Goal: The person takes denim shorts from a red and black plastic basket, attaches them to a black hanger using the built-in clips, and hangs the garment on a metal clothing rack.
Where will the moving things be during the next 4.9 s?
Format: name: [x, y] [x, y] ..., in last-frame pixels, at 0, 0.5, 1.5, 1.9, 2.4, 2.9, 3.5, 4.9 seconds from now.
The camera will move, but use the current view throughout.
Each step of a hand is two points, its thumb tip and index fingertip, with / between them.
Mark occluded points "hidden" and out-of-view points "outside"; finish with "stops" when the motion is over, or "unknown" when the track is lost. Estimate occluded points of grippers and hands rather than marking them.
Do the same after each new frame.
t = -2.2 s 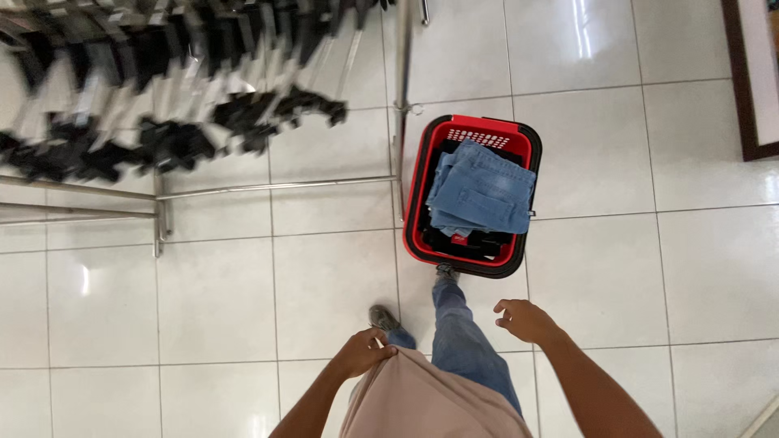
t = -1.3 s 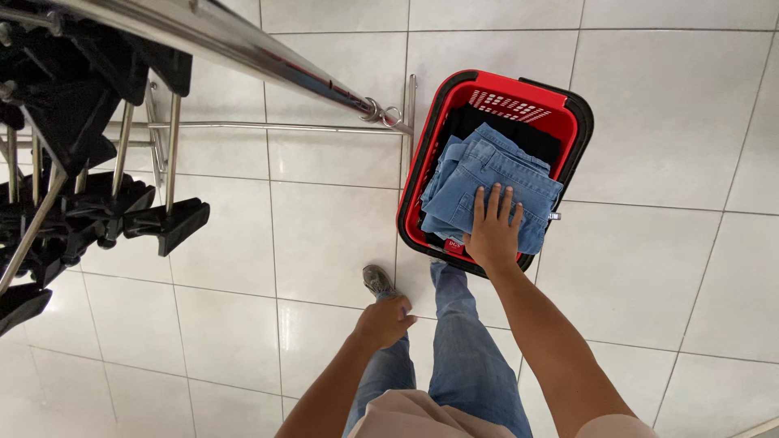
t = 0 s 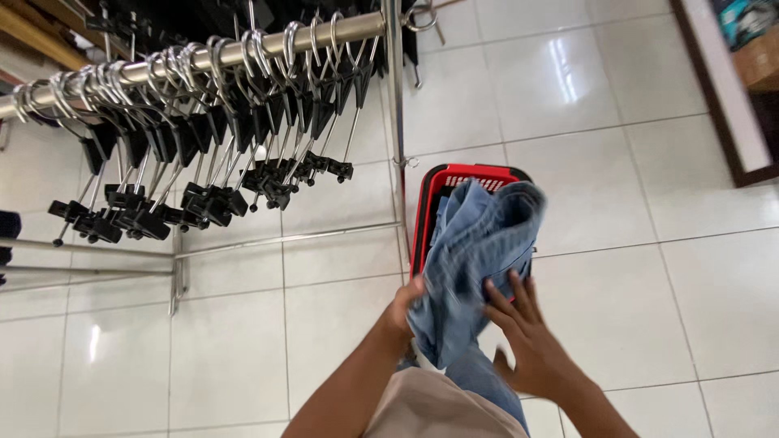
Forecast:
light blue denim shorts: [472, 262] [490, 314] [489, 286] [505, 282] [529, 296] [535, 284] [499, 300] [478, 274]
left hand: [436, 271]/[471, 241] [488, 421]/[490, 326] [433, 280]/[447, 291] [399, 271]/[414, 269] [603, 424]/[537, 306] [566, 363]/[555, 306] [408, 285]/[418, 283] [405, 269]/[406, 277]
right hand: [499, 348]/[482, 309] [481, 370]/[514, 314] [551, 311]/[544, 281] [620, 308]/[595, 267] [540, 329]/[528, 274] [559, 361]/[545, 268] [634, 292]/[590, 244] [539, 229]/[543, 231]

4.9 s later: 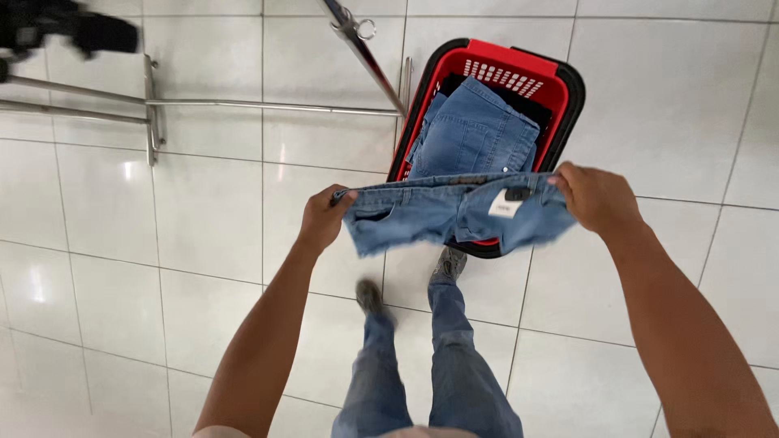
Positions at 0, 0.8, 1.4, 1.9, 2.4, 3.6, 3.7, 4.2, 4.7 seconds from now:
light blue denim shorts: [456, 213] [445, 173] stops
left hand: [354, 192]/[355, 201] [355, 303]/[353, 293] [142, 273]/[150, 274] outside outside outside outside outside outside
right hand: [555, 178]/[561, 180] [509, 251]/[526, 234] [278, 221]/[283, 221] outside outside outside outside outside outside

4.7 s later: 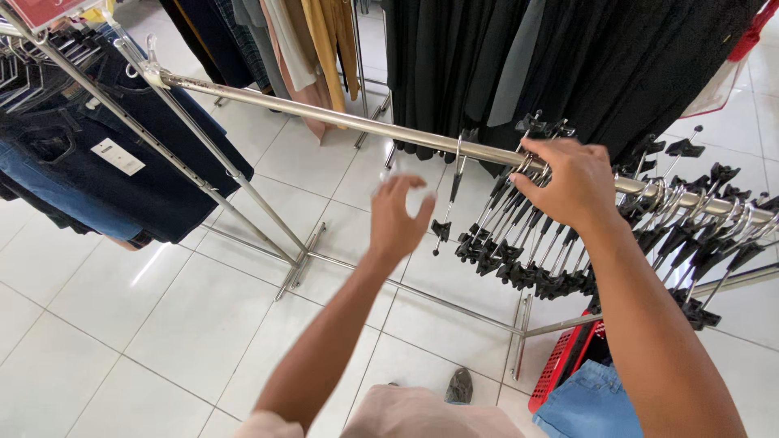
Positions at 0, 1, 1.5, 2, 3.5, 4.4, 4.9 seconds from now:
light blue denim shorts: [587, 408] [587, 408] [587, 408] [587, 408] [587, 408] [587, 408] [625, 436]
black clip hanger: [455, 186] [443, 180] [392, 264] [468, 365] outside [750, 422] [676, 391]
left hand: [435, 196]/[425, 183] [378, 164]/[391, 111] [336, 259]/[341, 231] [406, 323]/[420, 321] outside [649, 413]/[630, 381] [611, 397]/[602, 383]
right hand: [516, 172]/[523, 138] [453, 211]/[453, 203] [431, 306]/[425, 289] [510, 415]/[507, 385] outside outside/[726, 415] [666, 402]/[659, 383]

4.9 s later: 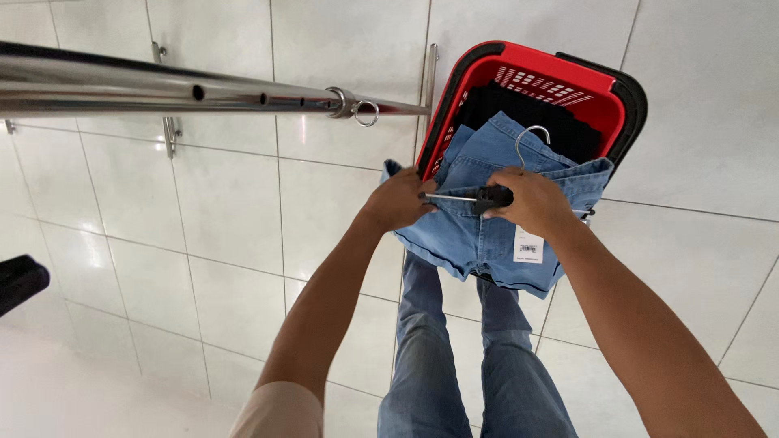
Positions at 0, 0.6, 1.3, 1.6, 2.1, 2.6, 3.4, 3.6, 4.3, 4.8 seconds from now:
light blue denim shorts: [487, 231] [474, 272] outside outside outside outside outside outside outside outside
black clip hanger: [502, 196] [549, 274] outside outside outside outside outside outside outside outside
left hand: [434, 210]/[428, 193] [408, 286]/[415, 267] outside outside outside outside outside outside outside outside
right hand: [485, 212]/[489, 184] [534, 291]/[528, 275] outside outside outside outside outside outside outside [307, 394]/[342, 374]

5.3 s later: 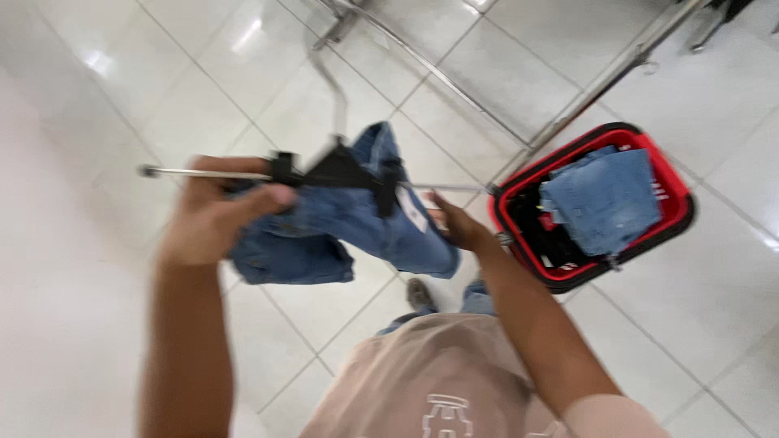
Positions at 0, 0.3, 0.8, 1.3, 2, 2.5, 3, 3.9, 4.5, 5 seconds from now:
light blue denim shorts: [347, 219] [316, 214] [350, 216] [302, 233] [331, 235] [367, 241] [413, 246] [502, 234] [551, 224] [560, 194]
black clip hanger: [337, 168] [245, 138] [262, 173] [286, 179] [268, 182] [347, 190] [389, 190] [460, 197] [522, 188] [521, 167]
left hand: [294, 194]/[292, 183] [203, 170]/[213, 166] [229, 206]/[231, 192] [253, 204]/[256, 193] [242, 214]/[243, 204] [313, 221]/[315, 209] [356, 220]/[356, 206] [493, 240]/[479, 175] [551, 203]/[546, 177] [550, 181]/[541, 160]
right hand: [437, 191]/[423, 199] [426, 176]/[395, 192] [557, 195]/[484, 171] [385, 231]/[380, 201] [458, 231]/[449, 209] [408, 217]/[403, 201] [445, 215]/[442, 206] [488, 222]/[494, 202] [565, 249]/[561, 218] [597, 199]/[589, 198]

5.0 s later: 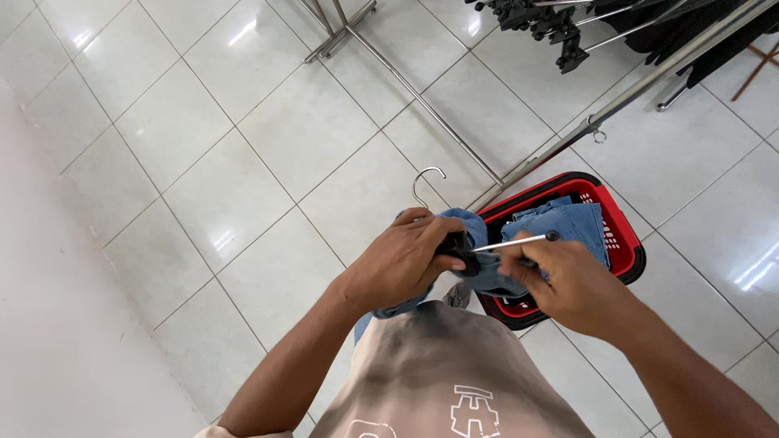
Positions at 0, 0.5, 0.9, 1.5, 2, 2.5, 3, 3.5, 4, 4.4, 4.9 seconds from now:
light blue denim shorts: [477, 268] [475, 238] [460, 223] [449, 254] [442, 267] [445, 270] [442, 261] [423, 256] [399, 273] [395, 271] [395, 252]
black clip hanger: [441, 241] [424, 215] [404, 192] [404, 199] [420, 211] [444, 210] [428, 217] [466, 234] [437, 244] [444, 250] [452, 251]
left hand: [463, 259]/[461, 236] [447, 237]/[449, 214] [428, 226]/[434, 196] [416, 223]/[439, 209] [443, 245]/[455, 227] [453, 257]/[478, 224] [452, 268]/[455, 232] [318, 178]/[382, 146] [233, 229]/[417, 221] [299, 244]/[415, 229] [350, 211]/[355, 217]
right hand: [512, 273]/[506, 271] [517, 285]/[513, 239] [520, 249]/[520, 231] [486, 259]/[486, 239] [473, 265]/[467, 250] [479, 251]/[482, 248] [481, 299]/[526, 229] [472, 278]/[499, 252] [453, 291]/[470, 270] [463, 293]/[479, 275] [470, 296]/[491, 280]

